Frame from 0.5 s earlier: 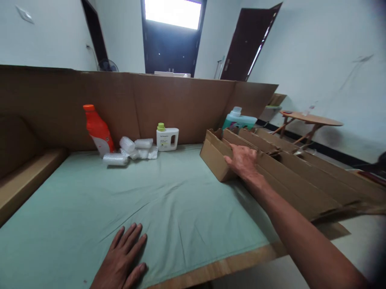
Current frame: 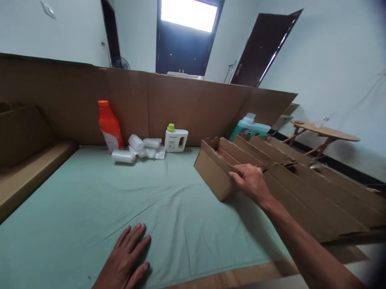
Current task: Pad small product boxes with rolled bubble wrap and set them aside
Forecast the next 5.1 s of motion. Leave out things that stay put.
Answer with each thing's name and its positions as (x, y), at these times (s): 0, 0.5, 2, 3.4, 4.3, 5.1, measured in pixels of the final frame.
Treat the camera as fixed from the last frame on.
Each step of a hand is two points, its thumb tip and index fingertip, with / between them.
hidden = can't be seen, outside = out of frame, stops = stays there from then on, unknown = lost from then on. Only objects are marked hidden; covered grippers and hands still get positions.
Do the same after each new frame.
small cardboard box with red packets: (218, 170) (183, 203) (171, 170) (160, 167) stops
square bubble wrap sheet: (136, 143) (136, 143) (136, 143) (117, 200) (152, 239) (155, 233)
left hand: (144, 259)/(152, 236) (135, 241)/(126, 211) unknown
right hand: (230, 171)/(228, 170) (237, 228)/(242, 203) (181, 186)/(186, 182) (187, 186)/(190, 179) (187, 225)/(191, 213) (187, 238)/(182, 241)

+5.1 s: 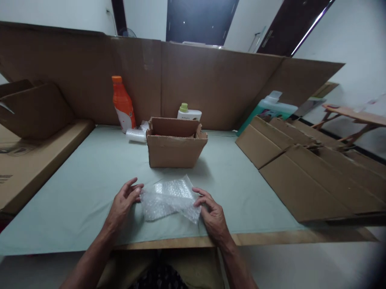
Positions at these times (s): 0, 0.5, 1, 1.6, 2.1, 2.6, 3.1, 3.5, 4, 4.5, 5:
square bubble wrap sheet: (170, 200) (182, 217) (175, 221) (172, 215) (176, 214) (177, 213) (174, 211) (177, 206) (179, 208) (179, 210) (169, 209)
left hand: (142, 185)/(137, 178) (156, 199)/(157, 187) (144, 213)/(147, 203) (140, 201)/(147, 197) (152, 186)/(159, 177) (157, 207)/(163, 197) (141, 225)/(147, 211) (148, 228)/(153, 209) (151, 205)/(150, 210) (151, 204)/(149, 206) (161, 181)/(166, 173)
right hand: (200, 206)/(195, 207) (222, 213)/(215, 213) (199, 201)/(195, 187) (199, 205)/(193, 187) (207, 220)/(203, 209) (206, 215)/(200, 207) (207, 240)/(192, 234) (210, 227)/(202, 226) (203, 203)/(202, 207) (201, 201)/(201, 201) (179, 231)/(172, 219)

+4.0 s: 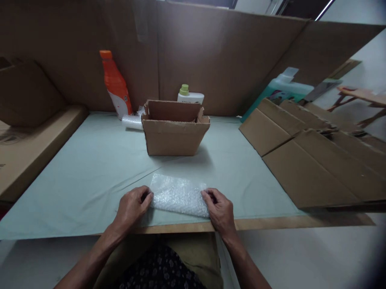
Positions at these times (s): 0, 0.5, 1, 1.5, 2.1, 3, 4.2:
square bubble wrap sheet: (179, 197) (178, 198) (168, 197) (169, 193) (171, 191) (172, 197) (176, 206)
left hand: (150, 194)/(149, 198) (150, 192)/(148, 195) (160, 170)/(165, 162) (150, 226)/(163, 216) (157, 205)/(160, 196) (157, 203)/(164, 193) (173, 212)/(175, 186)
right hand: (203, 191)/(202, 195) (201, 189)/(201, 190) (178, 219)/(172, 207) (179, 224)/(174, 211) (176, 204)/(174, 191) (179, 207)/(174, 199) (180, 213)/(177, 191)

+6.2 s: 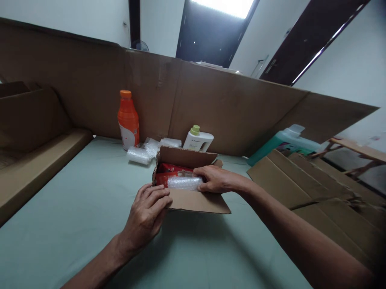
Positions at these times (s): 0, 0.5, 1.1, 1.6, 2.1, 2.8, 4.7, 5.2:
small cardboard box with red packets: (189, 183) (188, 183) (188, 182) (187, 180) (186, 179) (160, 194) (102, 187) (36, 129)
square bubble wrap sheet: (184, 183) (180, 183) (176, 184) (175, 182) (170, 191) (160, 206) (160, 206) hidden
left hand: (165, 203)/(173, 200) (164, 203)/(172, 200) (164, 203)/(172, 199) (165, 199)/(172, 196) (156, 187)/(144, 165) (128, 232)/(126, 209) (89, 231)/(56, 197) (52, 154)/outside
right hand: (200, 187)/(196, 184) (189, 184)/(186, 185) (185, 186)/(183, 187) (183, 184)/(178, 184) (229, 192)/(226, 184) (190, 219)/(189, 206) (139, 192)/(142, 174) (92, 180)/(96, 161)

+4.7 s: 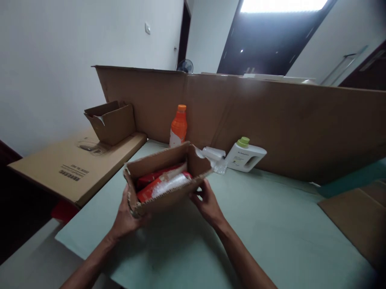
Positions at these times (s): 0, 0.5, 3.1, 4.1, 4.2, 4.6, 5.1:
small cardboard box with red packets: (165, 181) (130, 135) (128, 131) stops
small cardboard box with snack bag: hidden hidden outside (255, 213) (243, 192) (235, 184) (231, 182)
left hand: (150, 212)/(132, 181) (129, 151)/(107, 138) (197, 273)/(200, 242) (207, 223)/(207, 203) (208, 203)/(209, 186) (196, 196)/(199, 177) (178, 165)/(178, 161)
right hand: (189, 192)/(192, 177) (152, 174)/(155, 160) unknown

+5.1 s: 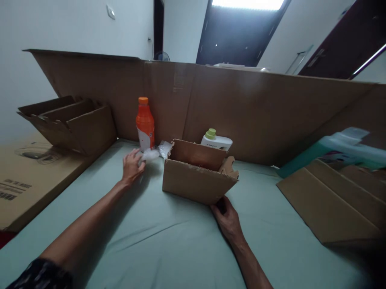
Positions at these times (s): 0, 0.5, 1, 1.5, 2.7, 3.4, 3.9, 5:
long bubble wrap strip: (149, 156) (139, 230) (173, 246) (196, 274) (177, 250) outside (177, 278) (179, 283)
left hand: (144, 162)/(145, 158) (116, 216)/(143, 211) (131, 234)/(139, 214) (154, 258)/(147, 260) (140, 226)/(147, 213) (170, 204)/(178, 198) (164, 191)/(161, 173) (159, 263)/(165, 243)
right hand: (212, 203)/(214, 192) (218, 237)/(216, 222) (201, 258)/(194, 257) (239, 287)/(233, 278) (213, 257)/(213, 236) outside/(193, 256) (210, 217)/(215, 200) (178, 200)/(178, 197)

